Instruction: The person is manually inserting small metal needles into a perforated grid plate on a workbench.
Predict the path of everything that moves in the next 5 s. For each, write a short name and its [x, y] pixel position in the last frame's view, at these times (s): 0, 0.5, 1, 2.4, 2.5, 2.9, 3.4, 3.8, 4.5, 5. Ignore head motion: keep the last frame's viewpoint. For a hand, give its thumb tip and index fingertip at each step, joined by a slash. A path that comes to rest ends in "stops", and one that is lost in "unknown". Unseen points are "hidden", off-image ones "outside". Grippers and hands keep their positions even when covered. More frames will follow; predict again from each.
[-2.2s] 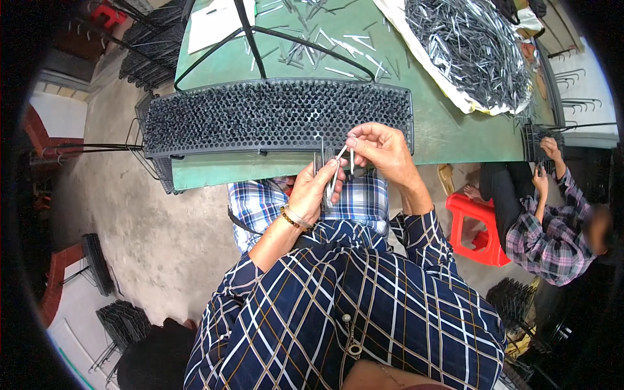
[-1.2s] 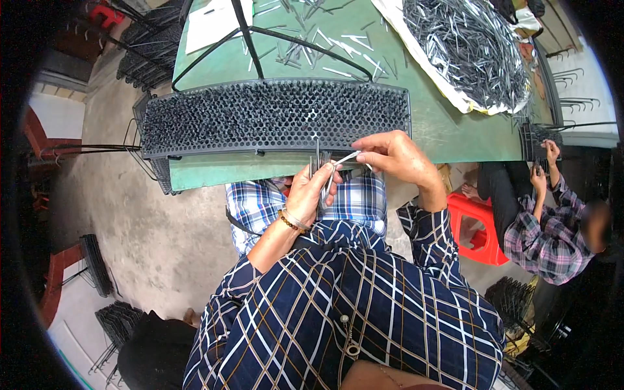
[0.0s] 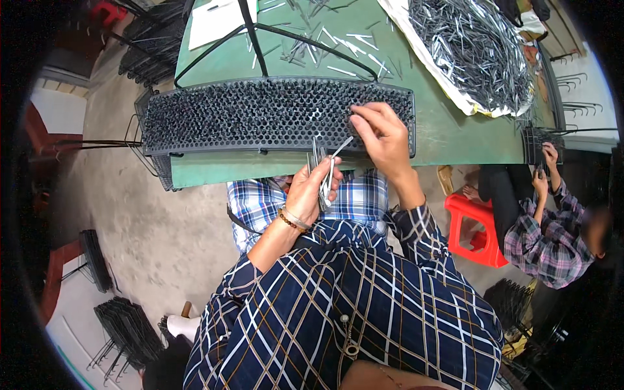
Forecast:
bunch of metal needles: [322, 175] [339, 175] [337, 175] stops
left hand: [327, 160]/[339, 161] [347, 156]/[359, 160] [345, 163]/[354, 165] [343, 164]/[352, 164] [342, 164]/[352, 165] [342, 164]/[352, 164] [340, 164]/[350, 164] [346, 170]/[353, 165] [346, 171]/[353, 166] [344, 165]/[353, 163]
right hand: [357, 122]/[357, 109] [374, 110]/[373, 101] [361, 121]/[360, 110] [366, 114]/[365, 107] [365, 117]/[364, 109] [364, 118]/[364, 110] [358, 121]/[357, 116] [359, 121]/[359, 116] [351, 127]/[350, 115] [358, 142]/[356, 135]

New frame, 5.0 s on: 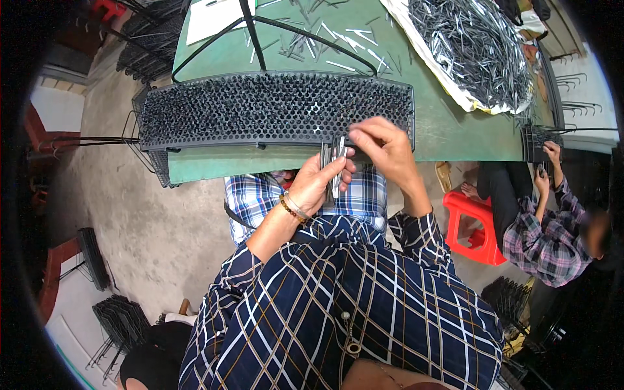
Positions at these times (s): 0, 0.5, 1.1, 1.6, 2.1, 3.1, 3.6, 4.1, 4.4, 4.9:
bunch of metal needles: [332, 170] [341, 170] [340, 170] [338, 169] [342, 169] [343, 179] [333, 209] [328, 183] [331, 183] [339, 174]
small metal needle: hidden [368, 129] [373, 112] hidden hidden hidden hidden hidden hidden hidden
left hand: [343, 159]/[351, 158] [354, 160]/[361, 160] [351, 161]/[359, 156] [348, 160]/[355, 154] [355, 163]/[362, 161] [357, 166]/[365, 166] [344, 216]/[352, 215] [338, 187]/[347, 185] [341, 191]/[348, 187] [351, 175]/[358, 170]
right hand: [357, 136]/[355, 129] [381, 120]/[378, 116] [367, 111]/[371, 106] [363, 125]/[365, 119] [360, 146]/[356, 146] [393, 106]/[392, 100] [383, 112]/[384, 106] [379, 115]/[381, 110] [382, 113]/[382, 104] [380, 113]/[379, 101]

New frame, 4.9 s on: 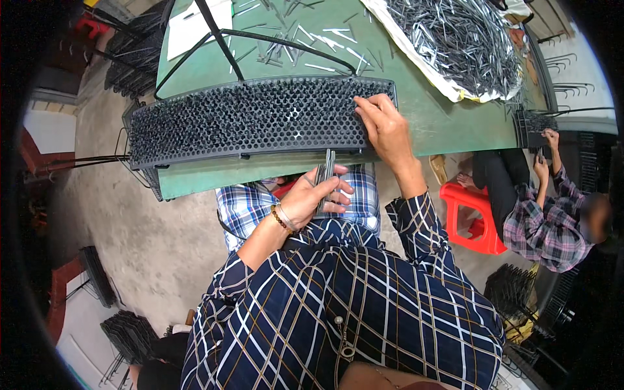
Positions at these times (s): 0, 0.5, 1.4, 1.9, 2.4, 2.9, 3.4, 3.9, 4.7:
small metal needle: hidden hidden hidden hidden [348, 160] [344, 160] [352, 155] [391, 108] hidden
left hand: [337, 178]/[345, 172] [337, 166]/[350, 165] [341, 165]/[349, 165] [344, 171]/[349, 171] [345, 171]/[345, 171] [342, 164]/[343, 166] [340, 166]/[343, 165] [341, 175]/[344, 170] [344, 178]/[350, 172]
right hand: [362, 112]/[359, 101] [362, 115]/[362, 102] [388, 107]/[385, 104] [378, 110]/[377, 104] [371, 116]/[371, 107] [349, 153]/[347, 150] [366, 144]/[361, 140] [398, 108]/[395, 104] [387, 116]/[388, 108]

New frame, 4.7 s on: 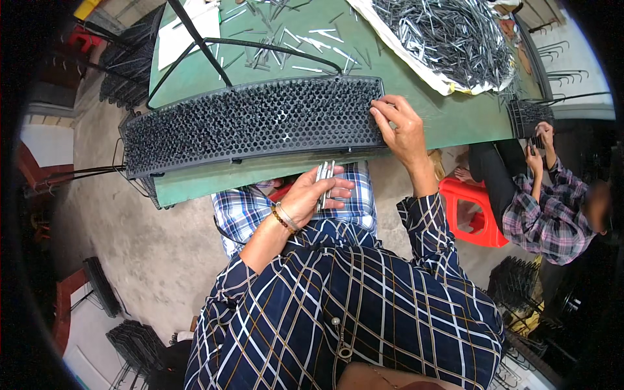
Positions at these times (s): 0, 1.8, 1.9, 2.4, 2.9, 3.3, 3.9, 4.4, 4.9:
bunch of metal needles: [324, 183] [311, 180] [308, 179] [289, 178] [282, 187] [283, 185] [284, 187] [283, 187] [277, 183]
left hand: [336, 178]/[342, 171] [322, 176]/[330, 172] [319, 175]/[329, 171] [300, 174]/[309, 171] [290, 180]/[300, 175] [289, 180]/[298, 175] [290, 180]/[301, 176] [290, 181]/[300, 175] [285, 178]/[301, 174]
right hand: [376, 113]/[376, 105] [338, 120]/[340, 111] [335, 121]/[337, 112] [303, 152]/[301, 152] [275, 121]/[275, 117] [273, 133]/[272, 127] [271, 137]/[271, 130] [274, 135]/[273, 126] [281, 163]/[281, 162]

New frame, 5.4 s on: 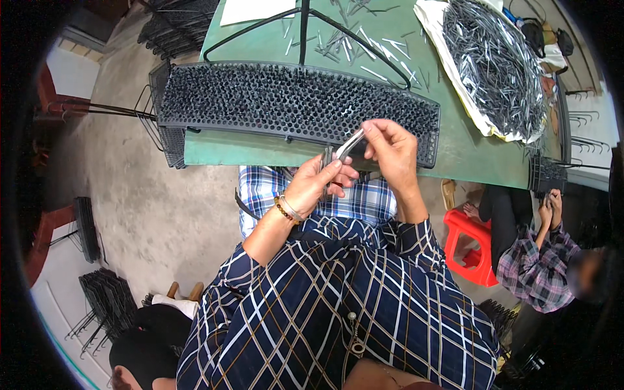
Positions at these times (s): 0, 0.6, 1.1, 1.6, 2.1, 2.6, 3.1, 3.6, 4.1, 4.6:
few metal needles: [350, 142] [356, 119] [355, 118] [353, 121] hidden hidden hidden hidden hidden hidden
left hand: [338, 161]/[349, 162] [339, 164]/[348, 161] [340, 166]/[348, 162] [341, 167]/[349, 163] [341, 167]/[350, 164] [348, 163]/[358, 159] [334, 169]/[344, 161] [332, 178]/[339, 161] [331, 178]/[342, 164] [332, 172]/[343, 165]
right hand: [367, 124]/[362, 125] [372, 113]/[373, 109] [369, 119]/[368, 114] [361, 122]/[361, 117] [359, 125]/[361, 116] [354, 152]/[353, 148] [348, 120]/[347, 115] [330, 119]/[330, 113] [319, 130]/[320, 121] [319, 131]/[319, 123]

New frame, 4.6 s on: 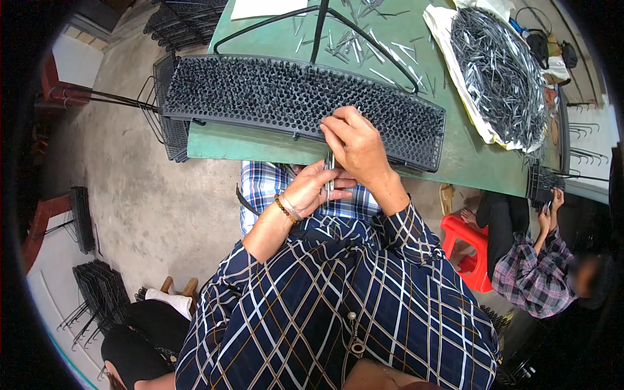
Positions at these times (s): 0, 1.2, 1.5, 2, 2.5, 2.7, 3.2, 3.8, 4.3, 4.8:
bunch of metal needles: [330, 175] [328, 172] [333, 178] [329, 170] [333, 162] [330, 162] [340, 167] [340, 168] [340, 168] hidden
few metal needles: hidden hidden hidden [348, 141] [347, 160] [352, 131] [349, 129] hidden hidden hidden
left hand: [338, 171]/[348, 166] [337, 167]/[348, 168] [345, 170]/[360, 173] [341, 162]/[354, 163] [341, 160]/[349, 162] [336, 159]/[344, 161] [345, 170]/[351, 176] stops
right hand: [328, 130]/[328, 122] [334, 126]/[336, 119] [343, 157]/[342, 159] [357, 124]/[355, 122] [349, 142]/[348, 142] [363, 123]/[361, 121] [353, 122]/[352, 118] [345, 129]/[348, 122] stops

